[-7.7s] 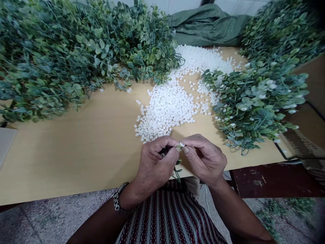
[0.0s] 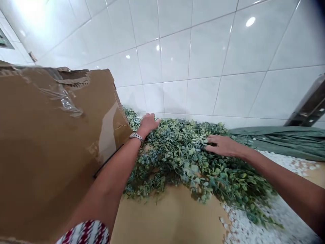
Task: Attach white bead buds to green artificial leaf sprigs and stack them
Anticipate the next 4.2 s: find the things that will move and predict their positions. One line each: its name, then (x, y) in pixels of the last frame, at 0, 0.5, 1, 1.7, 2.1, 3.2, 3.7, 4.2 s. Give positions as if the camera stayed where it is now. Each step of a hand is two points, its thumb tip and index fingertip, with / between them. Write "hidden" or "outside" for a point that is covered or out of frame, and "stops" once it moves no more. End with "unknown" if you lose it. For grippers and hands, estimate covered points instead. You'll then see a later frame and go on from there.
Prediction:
pile of plain green sprigs: (185, 155) (193, 162) (189, 163) (184, 159) stops
left hand: (158, 121)/(156, 117) (169, 132)/(167, 129) (167, 131)/(168, 127) (178, 122)/(177, 120) unknown
right hand: (203, 146)/(203, 146) (210, 149)/(210, 149) (214, 147)/(210, 146) (220, 169)/(208, 166) (212, 175)/(208, 175) unknown

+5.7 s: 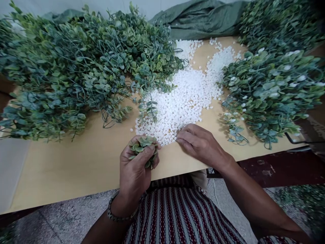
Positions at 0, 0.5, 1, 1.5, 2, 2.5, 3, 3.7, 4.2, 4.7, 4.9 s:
green leaf sprig: (144, 148) (147, 149) (151, 150) (156, 151) (156, 151) stops
white bead bud: hidden hidden (181, 140) (172, 145) (173, 144) (173, 144) (173, 145) (175, 145) (174, 146) (172, 147) (172, 148)
left hand: (156, 145)/(150, 144) (159, 148)/(154, 145) (165, 148)/(160, 148) (171, 149)/(165, 151) (170, 147)/(163, 154) (169, 150)/(162, 155) (169, 152)/(164, 153) (170, 151)/(165, 156) (169, 152)/(163, 156) stops
right hand: (181, 139)/(177, 140) (179, 140)/(176, 145) (180, 141)/(180, 143) (172, 146)/(172, 146) (173, 145)/(172, 145) (173, 146)/(173, 146) (175, 148)/(175, 148) (175, 147)/(178, 149) (175, 148)/(177, 149) (173, 149)/(174, 151) (173, 150)/(175, 152)

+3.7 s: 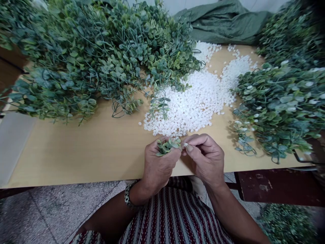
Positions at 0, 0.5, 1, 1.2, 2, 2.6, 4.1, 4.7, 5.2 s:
green leaf sprig: (168, 146) (168, 146) (167, 146) (167, 146) (170, 149) (173, 146) (167, 146) (177, 149) (177, 149)
white bead bud: (185, 144) (184, 145) (183, 145) (182, 147) (183, 148) (186, 146) (185, 155) (195, 160) (195, 156)
left hand: (180, 150)/(175, 154) (179, 150)/(173, 154) (178, 150)/(172, 153) (177, 151)/(172, 153) (180, 152)/(180, 151) (186, 146)/(183, 149) (176, 141)/(177, 146) (190, 145)/(188, 147) (186, 146)/(186, 149)
right hand: (185, 146)/(188, 148) (185, 147)/(187, 148) (183, 148)/(185, 150) (183, 148)/(185, 151) (184, 152)/(184, 150) (187, 152)/(186, 150) (196, 132)/(192, 135) (194, 144)/(196, 147) (194, 144)/(195, 147)

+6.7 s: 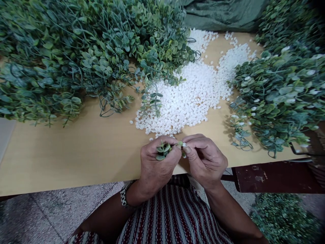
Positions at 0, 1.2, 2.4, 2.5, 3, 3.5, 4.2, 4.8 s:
green leaf sprig: (169, 150) (180, 161) (181, 156) (182, 156) (181, 155) (180, 156) (180, 156) (183, 153)
left hand: (177, 146)/(182, 151) (186, 159)/(190, 167) (184, 152)/(190, 156) (185, 151)/(190, 156) (185, 150)/(187, 158) (183, 150)/(184, 161) (182, 151)/(188, 161) (186, 147)/(188, 154)
right hand: (185, 148)/(184, 149) (192, 157)/(192, 163) (192, 148)/(195, 151) (194, 149)/(196, 151) (193, 148)/(194, 151) (190, 150)/(190, 151) (189, 153)/(187, 155) (197, 154)/(195, 148)

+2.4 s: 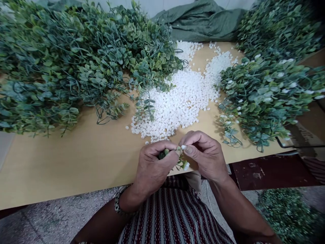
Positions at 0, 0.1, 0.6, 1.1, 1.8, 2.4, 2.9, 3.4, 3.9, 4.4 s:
green leaf sprig: (174, 156) (175, 156) (174, 155) (173, 156) (173, 156) (176, 153) (193, 151) hidden hidden hidden
green leaf sprig: (145, 108) (145, 108) (145, 108) (145, 108) (145, 108) (145, 108) (145, 108) (145, 108) (140, 103) (141, 116)
left hand: (177, 152)/(182, 156) (177, 152)/(182, 156) (177, 150)/(179, 157) (175, 151)/(176, 160) (175, 152)/(181, 160) (178, 148)/(180, 154) (164, 145)/(168, 126) (145, 137)/(147, 134) (135, 139)/(140, 141) (140, 135)/(124, 106)
right hand: (183, 148)/(186, 150) (184, 148)/(187, 150) (184, 148)/(185, 150) (182, 150)/(182, 150) (182, 153)/(178, 154) (189, 153)/(185, 148) (204, 149)/(207, 143) (256, 116)/(254, 108) (153, 94)/(142, 100) (145, 130)/(153, 139)

